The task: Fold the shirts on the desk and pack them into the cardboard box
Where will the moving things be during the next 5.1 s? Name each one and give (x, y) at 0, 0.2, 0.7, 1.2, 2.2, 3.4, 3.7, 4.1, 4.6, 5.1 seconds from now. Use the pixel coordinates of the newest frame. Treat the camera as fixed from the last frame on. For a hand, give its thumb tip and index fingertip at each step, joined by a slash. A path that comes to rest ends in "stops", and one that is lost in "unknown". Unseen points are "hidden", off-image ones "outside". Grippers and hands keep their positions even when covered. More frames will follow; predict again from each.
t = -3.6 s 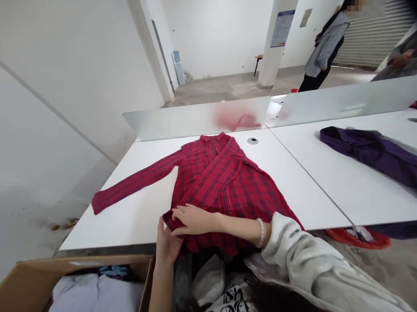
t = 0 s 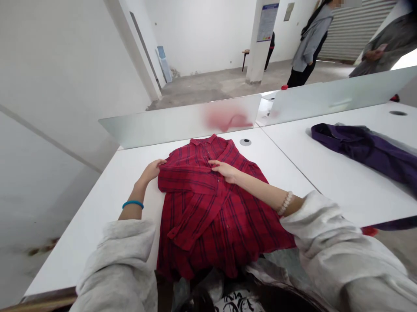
red plaid shirt: (212, 201) (211, 200) (211, 197) (214, 194) (213, 198) (216, 194) (216, 194) (216, 194) (216, 194) (219, 204)
left hand: (164, 167)/(170, 165) (163, 171)/(168, 169) (178, 163)/(175, 166) (178, 153)/(178, 150) (171, 174)/(171, 167) (192, 167)/(185, 159) (189, 168)/(183, 158) (159, 244)/(159, 237) (170, 270)/(169, 278) (170, 269)/(173, 268)
right hand: (212, 170)/(207, 163) (218, 177)/(213, 174) (254, 178)/(249, 172) (261, 183)/(260, 178) (255, 175)/(253, 169) (226, 153)/(228, 146) (225, 155)/(225, 146) (252, 177)/(251, 165) (291, 209)/(293, 221) (296, 242)/(297, 250)

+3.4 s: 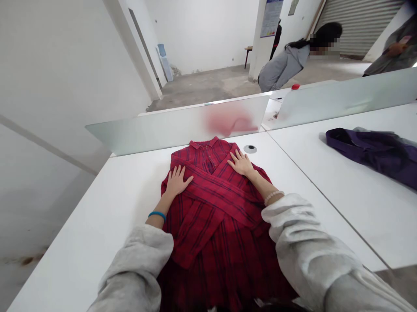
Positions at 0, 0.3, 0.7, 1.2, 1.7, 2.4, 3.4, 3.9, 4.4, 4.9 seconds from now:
red plaid shirt: (214, 212) (214, 212) (214, 212) (214, 212) (221, 226) (222, 230) (223, 226) (223, 225) (225, 230) (235, 272)
left hand: (191, 177)/(183, 167) (187, 180)/(180, 167) (148, 281)/(149, 267) outside outside/(165, 307) outside outside/(177, 302) (175, 311)/outside outside outside
right hand: (228, 161)/(231, 152) (227, 164)/(228, 153) (259, 191)/(256, 177) (308, 237)/(309, 251) (316, 283)/(315, 289) (336, 281)/(321, 261) (325, 279)/(305, 263) (330, 279)/(308, 264) (352, 301)/(325, 281) outside

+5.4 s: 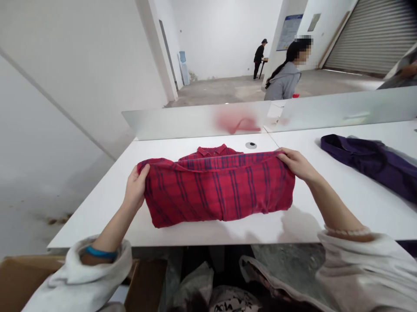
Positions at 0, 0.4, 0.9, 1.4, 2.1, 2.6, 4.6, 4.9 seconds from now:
red plaid shirt: (218, 187) (213, 177) (217, 182) (214, 185) (214, 185) (214, 185) (227, 195) (229, 182)
left hand: (150, 164)/(152, 162) (172, 149)/(171, 151) (194, 163)/(192, 156) (207, 184)/(207, 172) (206, 204)/(206, 187) (198, 183)/(192, 172) (244, 163)/(246, 162) (235, 149)/(238, 149)
right hand: (275, 154)/(272, 159) (244, 139)/(244, 144) (244, 149)/(244, 151) (236, 154)/(235, 149) (234, 203)/(227, 188) (227, 187)/(226, 175) (270, 198)/(270, 196) (268, 185)/(265, 180)

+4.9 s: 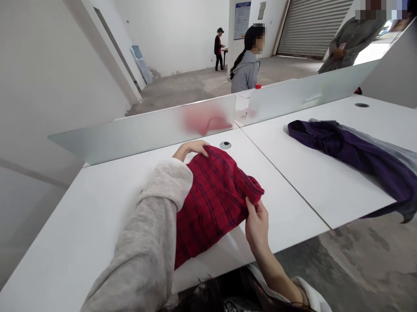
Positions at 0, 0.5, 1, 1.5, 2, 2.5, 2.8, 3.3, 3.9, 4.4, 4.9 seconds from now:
red plaid shirt: (208, 198) (168, 220) (164, 222) (165, 226) (165, 226) (164, 234) (174, 229) (189, 240) (182, 261) hidden hidden
left hand: (208, 157)/(211, 155) (165, 161)/(168, 157) (134, 195)/(142, 192) (135, 191)/(144, 186) (167, 205)/(166, 191) (168, 169)/(172, 164) (180, 174)/(179, 167) (181, 177)/(181, 180) (160, 188)/(164, 182) unknown
right hand: (248, 197)/(244, 190) (196, 214)/(181, 194) (133, 289)/(119, 278) outside/(132, 290) (169, 264)/(166, 238) (198, 229)/(197, 215) (195, 236)/(204, 227) (226, 224)/(226, 218) (228, 226)/(223, 216) (87, 269)/(66, 256) outside

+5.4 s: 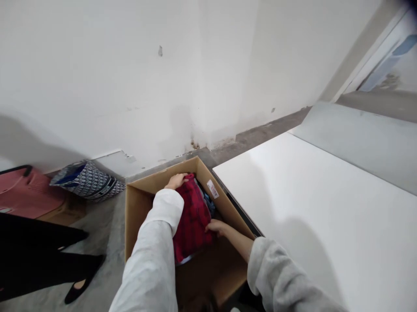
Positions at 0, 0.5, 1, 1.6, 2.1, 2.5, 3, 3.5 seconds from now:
left hand: (189, 179)/(188, 176) (178, 193)/(175, 191) unknown
right hand: (202, 232)/(202, 228) (209, 229)/(207, 229) (204, 224)/(204, 213) (206, 239)/(198, 228) (211, 232)/(203, 220) (370, 270)/(343, 240) unknown

